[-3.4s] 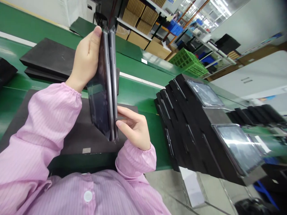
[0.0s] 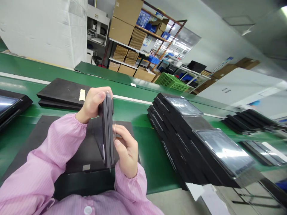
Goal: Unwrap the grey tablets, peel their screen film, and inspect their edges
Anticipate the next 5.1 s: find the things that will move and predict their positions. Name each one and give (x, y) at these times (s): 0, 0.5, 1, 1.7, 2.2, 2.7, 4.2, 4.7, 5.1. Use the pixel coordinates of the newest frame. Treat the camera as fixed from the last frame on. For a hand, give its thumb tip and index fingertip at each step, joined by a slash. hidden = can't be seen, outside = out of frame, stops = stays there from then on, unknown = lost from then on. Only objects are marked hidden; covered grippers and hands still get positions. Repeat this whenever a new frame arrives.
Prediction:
grey tablet in clear film: (103, 130) (105, 133) (116, 134) (108, 125) (112, 127) (117, 122) (107, 121) (107, 120) (103, 123)
grey tablet in clear film: (110, 130) (114, 135) (125, 136) (114, 121) (118, 122) (122, 118) (111, 115) (111, 115) (106, 121)
left hand: (106, 89)/(108, 104) (108, 95)/(113, 107) unknown
right hand: (114, 139)/(107, 128) (105, 152)/(108, 123) (122, 151)/(119, 132) (109, 130)/(117, 113) (124, 128)/(127, 113) (138, 129)/(129, 115) (126, 138)/(126, 128) (133, 139)/(126, 131) (122, 161)/(121, 141)

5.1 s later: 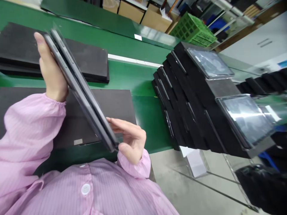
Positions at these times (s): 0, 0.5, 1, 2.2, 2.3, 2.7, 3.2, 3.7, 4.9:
grey tablet in clear film: (79, 94) (74, 103) (76, 94) (78, 102) (78, 102) (73, 110) (68, 126) (66, 124) hidden
grey tablet in clear film: (85, 90) (91, 96) (100, 92) (99, 100) (98, 100) (99, 106) (98, 117) (98, 116) (77, 98)
left hand: (24, 20)/(61, 57) outside/(62, 49) outside/(85, 27) (84, 77)/(105, 3) (83, 73)/(103, 11) (85, 81)/(106, 24) (89, 92)/(111, 38) (90, 72)/(108, 39) (50, 129)/(53, 115)
right hand: (111, 146)/(110, 120) (105, 150)/(96, 136) (92, 117)/(82, 104) (77, 65)/outside (78, 65)/outside (81, 63)/(96, 7) (84, 77)/(99, 35) (86, 55)/(97, 31) (83, 103)/(87, 104)

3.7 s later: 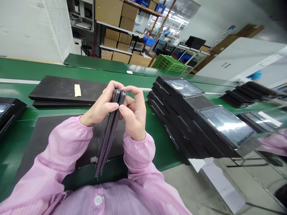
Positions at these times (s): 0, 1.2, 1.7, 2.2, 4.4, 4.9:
grey tablet in clear film: (106, 131) hidden hidden hidden (68, 121) (85, 124)
grey tablet in clear film: (112, 133) (91, 120) (94, 122) (84, 124) (119, 132) (119, 132)
left hand: (120, 106)/(123, 92) (74, 147)/(73, 136) (73, 150)/(75, 138) (70, 149)/(69, 142) (66, 160)/(67, 142) (67, 161)/(75, 149)
right hand: (117, 100)/(118, 89) (100, 123)/(102, 124) outside (87, 135)/(87, 137) (97, 132)/(96, 134) outside

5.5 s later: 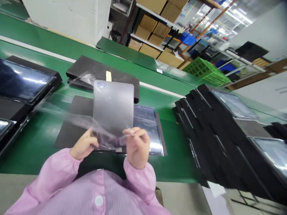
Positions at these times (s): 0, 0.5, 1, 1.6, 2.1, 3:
grey tablet in clear film: (113, 113) (113, 114) (117, 123) (119, 123) (110, 127) (115, 124)
left hand: (98, 144)/(99, 134) (99, 144)/(104, 124) (75, 111)/(70, 97) (87, 114)/(86, 113) (71, 119)/(73, 121) (106, 136)/(103, 124)
right hand: (133, 136)/(134, 140) (115, 138)/(118, 130) (131, 141)/(132, 132) (131, 141)/(138, 131) (128, 140)/(134, 128) (130, 138)/(135, 129)

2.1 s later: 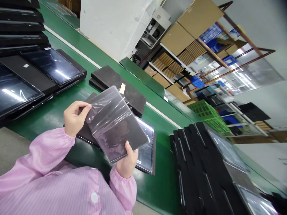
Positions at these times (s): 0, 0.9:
left hand: (90, 106)/(90, 108) (110, 130)/(112, 119)

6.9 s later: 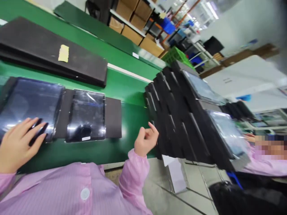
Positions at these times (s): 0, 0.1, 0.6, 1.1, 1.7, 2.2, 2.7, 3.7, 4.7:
grey tablet in clear film: (32, 110) (25, 110) (33, 107) (37, 105) stops
grey tablet in clear film: (87, 116) (87, 116) (90, 113) (94, 113) (90, 111) stops
left hand: (41, 137)/(44, 121) (41, 141)/(42, 127) (31, 140)/(34, 130) (7, 142)/(8, 126) (16, 141)/(24, 141) (5, 146)/(23, 143) (7, 149)/(26, 144) (63, 130)/(68, 121) (71, 135)/(73, 135)
right hand: (142, 127)/(149, 121) (119, 117)/(122, 112) (98, 121)/(104, 116) (98, 122)/(107, 116) (61, 86)/(62, 88) (41, 125)/(51, 133) (70, 104)/(76, 112) (109, 98)/(103, 93) (123, 120)/(119, 114)

